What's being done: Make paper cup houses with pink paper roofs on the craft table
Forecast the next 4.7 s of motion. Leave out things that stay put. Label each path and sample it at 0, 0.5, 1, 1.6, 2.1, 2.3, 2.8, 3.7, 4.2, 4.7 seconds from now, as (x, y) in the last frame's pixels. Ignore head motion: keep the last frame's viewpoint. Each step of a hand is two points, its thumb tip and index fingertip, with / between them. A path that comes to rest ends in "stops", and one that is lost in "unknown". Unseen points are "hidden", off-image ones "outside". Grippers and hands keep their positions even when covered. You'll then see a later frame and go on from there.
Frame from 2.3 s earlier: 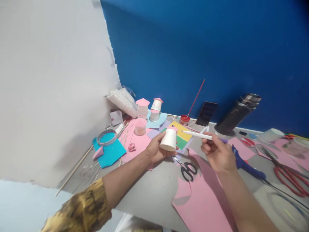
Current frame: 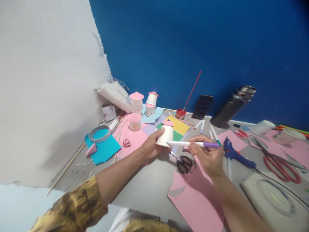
right hand: (190, 143)/(189, 143) (191, 140)/(190, 140) (191, 143)/(189, 144) (191, 140)/(190, 140) (191, 141)/(190, 140) (191, 141)/(190, 140) (194, 138)/(193, 139) stops

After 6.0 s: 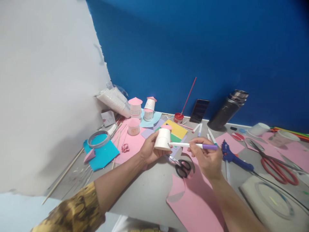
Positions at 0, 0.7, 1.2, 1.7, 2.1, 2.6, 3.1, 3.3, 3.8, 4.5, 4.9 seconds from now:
right hand: (190, 143)/(189, 145) (191, 144)/(190, 147) (190, 145)/(189, 146) (187, 147)/(186, 147) (187, 148)/(185, 151) (192, 143)/(191, 145) (188, 145)/(187, 146) (188, 147)/(186, 149) (189, 146)/(188, 148) (192, 143)/(191, 145) (193, 144)/(191, 146)

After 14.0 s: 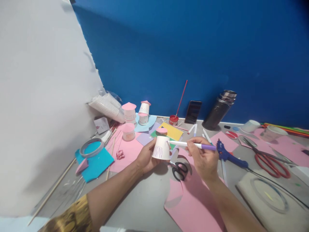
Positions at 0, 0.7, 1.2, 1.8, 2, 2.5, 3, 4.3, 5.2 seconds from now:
left hand: (158, 137)/(168, 142) (157, 136)/(168, 142) (157, 137)/(169, 144) (157, 136)/(168, 142) (158, 136)/(168, 142) (159, 136)/(169, 142) (157, 136)/(167, 139) (169, 146)/(167, 143) (169, 146)/(168, 143)

